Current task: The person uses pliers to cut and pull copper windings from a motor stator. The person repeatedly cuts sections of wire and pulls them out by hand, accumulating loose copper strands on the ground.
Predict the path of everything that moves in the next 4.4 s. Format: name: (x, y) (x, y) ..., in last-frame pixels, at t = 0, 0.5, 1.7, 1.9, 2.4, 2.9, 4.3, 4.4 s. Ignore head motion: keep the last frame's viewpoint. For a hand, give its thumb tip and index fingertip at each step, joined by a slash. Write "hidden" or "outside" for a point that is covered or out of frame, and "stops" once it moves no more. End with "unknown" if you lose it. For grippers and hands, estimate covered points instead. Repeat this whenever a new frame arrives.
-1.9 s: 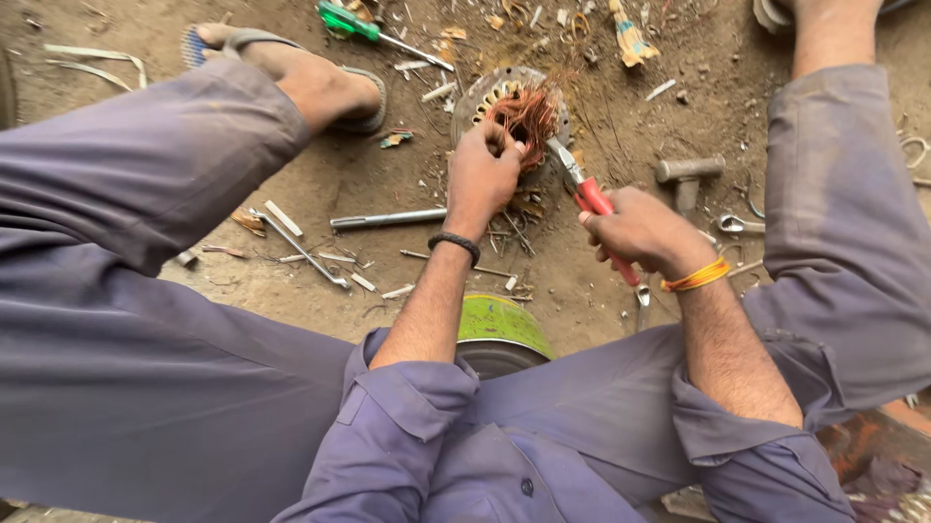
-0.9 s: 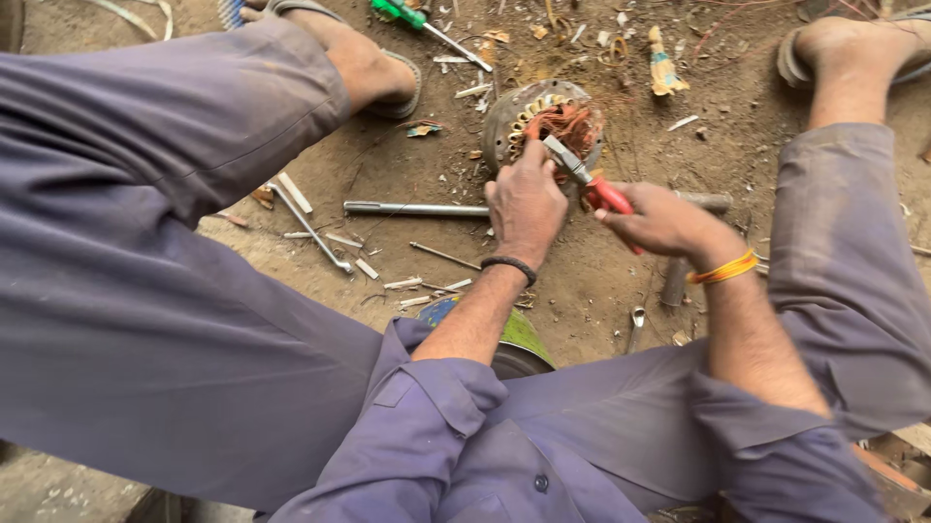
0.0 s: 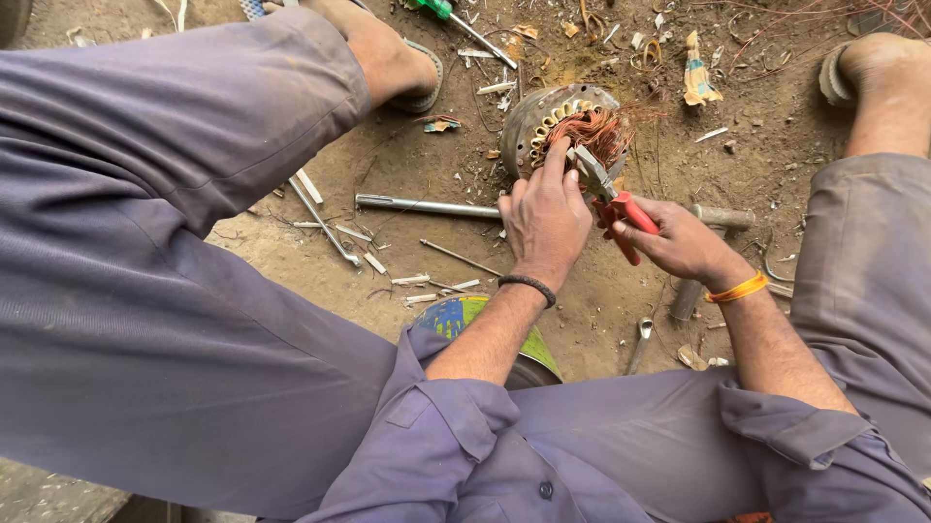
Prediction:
red-handled pliers: (612, 200) (607, 184) (608, 176) (606, 177) (599, 180) (600, 178) (600, 169) (607, 160)
left hand: (571, 178)/(564, 138) (558, 163)/(542, 126) (561, 162)/(550, 134) (561, 170)/(553, 144) (560, 166)/(541, 141) (568, 167)/(552, 139) (553, 180)/(530, 143) (556, 178)/(535, 143)
right hand: (618, 230)/(621, 235) (618, 215)/(606, 194) (620, 205)/(620, 205) (618, 202)/(610, 196) (586, 213)/(600, 228) (582, 216)/(595, 226) (610, 194)/(625, 174) (618, 183)/(641, 170)

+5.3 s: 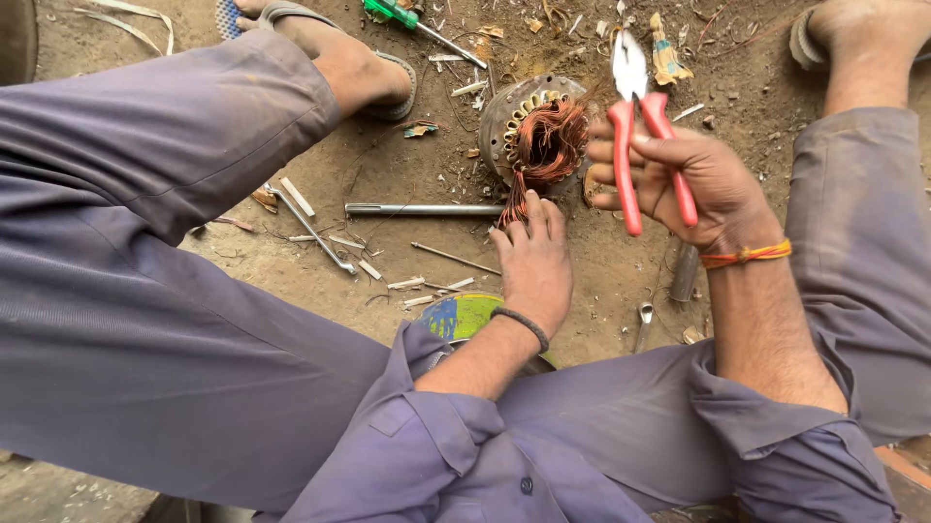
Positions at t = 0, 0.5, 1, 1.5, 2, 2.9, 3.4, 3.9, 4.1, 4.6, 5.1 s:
red-handled pliers: (639, 110) (650, 163) (641, 213) (587, 189) (572, 182) (563, 175) (564, 178) (558, 172) (560, 164) (639, 118) (640, 146)
bundle of copper windings: (550, 141) (541, 131) (555, 125) (557, 124) (562, 122) (560, 124) (566, 124) (561, 120) (562, 120) (547, 137) (534, 134)
left hand: (558, 241)/(546, 195) (513, 136)/(502, 123) (544, 160)/(535, 158) (535, 156)/(523, 138) (533, 160)/(525, 154) (522, 158)/(505, 143) (529, 162)/(510, 138) (524, 163)/(509, 136) (525, 167)/(509, 134) (522, 210)/(493, 177) (504, 160)/(506, 145)
right hand: (636, 132)/(598, 119) (640, 212)/(640, 208) (637, 253)/(635, 230) (589, 234)/(593, 230) (571, 222)/(569, 212) (550, 208)/(586, 218) (554, 218)/(582, 232) (552, 201)/(573, 199) (554, 212)/(579, 207) (643, 149)/(609, 126) (626, 177)/(617, 172)

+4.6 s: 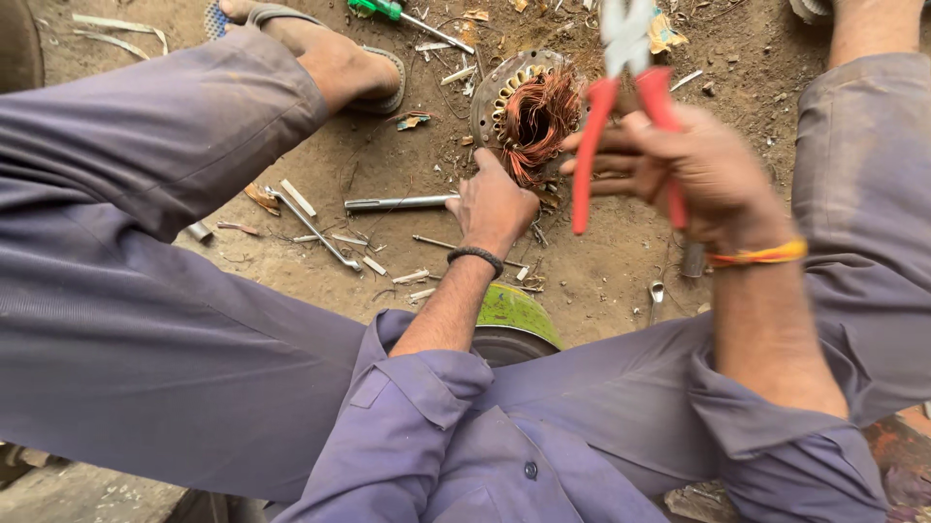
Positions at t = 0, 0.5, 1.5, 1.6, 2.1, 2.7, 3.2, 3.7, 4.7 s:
red-handled pliers: (628, 87) (637, 119) (597, 175) (585, 170) (584, 161) (569, 153) (564, 154) (558, 152) (688, 76)
left hand: (521, 196)/(490, 165) (499, 146)/(500, 131) (526, 148)/(517, 148) (524, 138)/(520, 138) (522, 133)/(524, 136) (526, 154)/(526, 146) (525, 143)/(527, 153) (517, 137)/(517, 142) (521, 141)/(507, 120)
right hand: (635, 118)/(599, 99) (625, 152)/(615, 149) (607, 213)/(609, 209) (596, 207)/(599, 203) (595, 195)/(595, 185) (579, 185)/(582, 183) (569, 179)/(579, 184) (539, 187)/(579, 187) (677, 116)/(649, 103)

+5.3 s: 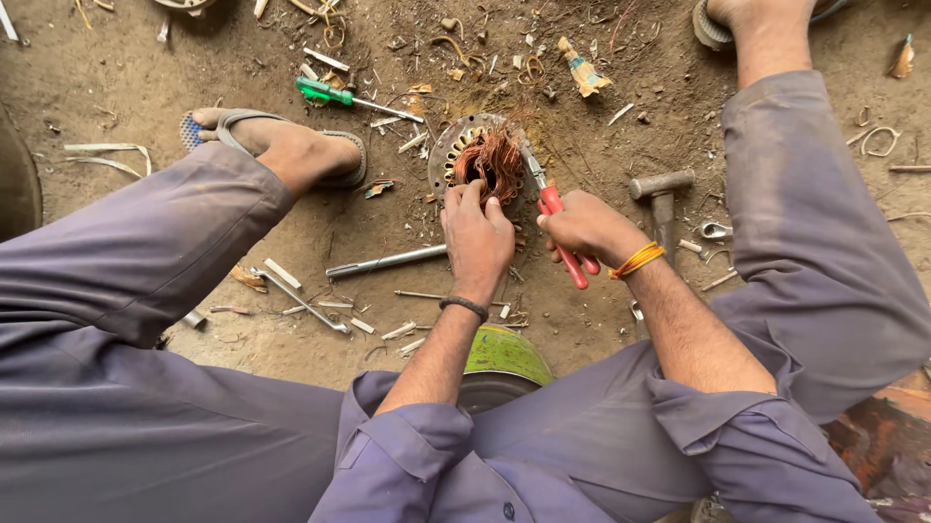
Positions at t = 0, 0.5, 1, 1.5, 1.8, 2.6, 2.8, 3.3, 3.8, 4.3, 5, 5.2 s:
red-handled pliers: (547, 193) (556, 192) (549, 213) (545, 199) (547, 187) (537, 193) (532, 197) (533, 191) (540, 183) (611, 171) (567, 203) (564, 203)
bundle of copper windings: (492, 164) (493, 165) (498, 160) (505, 154) (506, 153) (505, 154) (503, 154) (506, 149) (504, 161) (502, 163) (496, 170) (494, 168)
left hand: (494, 200)/(478, 180) (499, 201)/(477, 201) (493, 207)/(486, 191) (499, 205)/(497, 194) (495, 192)/(493, 192) (493, 205)/(495, 200) (488, 207)/(488, 196) (490, 206)/(491, 191) (494, 215)/(488, 208) (487, 188)/(467, 165) (478, 199)/(464, 172) (486, 207)/(474, 181)
right hand: (543, 221)/(551, 236) (556, 217)/(570, 238) (562, 244)/(576, 245) (556, 224)/(562, 222) (566, 198)/(558, 191) (532, 226)/(573, 228) (526, 242)/(557, 229) (533, 233)/(550, 225) (540, 213)/(550, 221) (613, 203)/(603, 211) (577, 230)/(585, 239) (569, 231)/(579, 239)

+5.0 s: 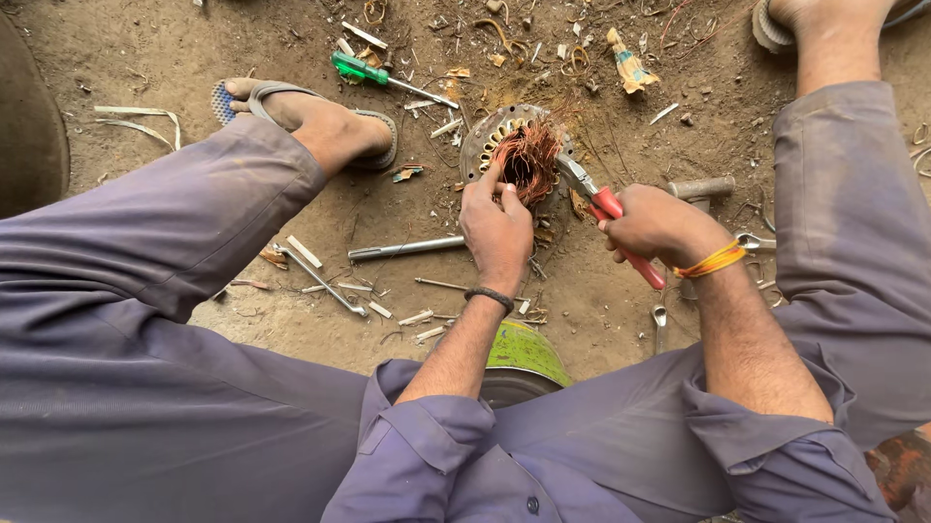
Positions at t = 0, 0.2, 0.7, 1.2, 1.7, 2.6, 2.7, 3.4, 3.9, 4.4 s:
red-handled pliers: (598, 199) (595, 199) (601, 198) (596, 206) (594, 202) (597, 201) (596, 200) (600, 198) (592, 194) (573, 195)
left hand: (508, 189)/(496, 160) (515, 198)/(505, 170) (491, 165)/(490, 172) (486, 159)/(489, 163) (509, 191)/(494, 164) (542, 212)/(529, 178) (542, 200)/(529, 170) (532, 192)/(511, 176) (538, 174)/(532, 180) (497, 170)/(501, 165)
right hand: (606, 228)/(613, 237) (597, 228)/(606, 236) (611, 233)/(619, 242) (604, 238)/(621, 250) (604, 236)/(621, 246) (609, 234)/(619, 242) (609, 233)/(619, 241) (624, 242)/(620, 218) (619, 236)/(597, 198) (604, 234)/(588, 207)

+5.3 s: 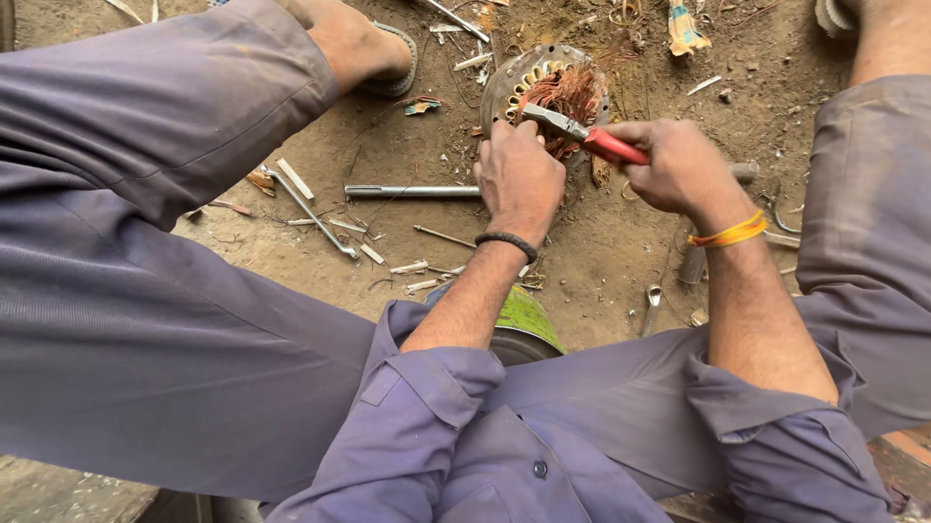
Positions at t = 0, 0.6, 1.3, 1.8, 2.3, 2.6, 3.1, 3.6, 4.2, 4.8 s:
red-handled pliers: (591, 139) (593, 125) (595, 123) (587, 132) (594, 131) (585, 132) (586, 132) (590, 117) (579, 139) (585, 128)
left hand: (538, 143)/(535, 139) (544, 140)/(539, 144) (546, 134)/(541, 136) (548, 137)/(540, 144) (544, 154)/(545, 135) (547, 164)/(541, 131) (550, 165)/(545, 140) (560, 150)/(548, 128) (569, 163)/(542, 124) (548, 157)/(542, 134)
right hand: (624, 164)/(598, 132) (602, 117)/(616, 130) (606, 125)/(632, 131) (608, 130)/(624, 138) (597, 152)/(616, 141) (586, 164)/(596, 170) (593, 158)/(602, 151) (608, 159)/(618, 153) (580, 160)/(585, 187) (579, 158)/(588, 180)

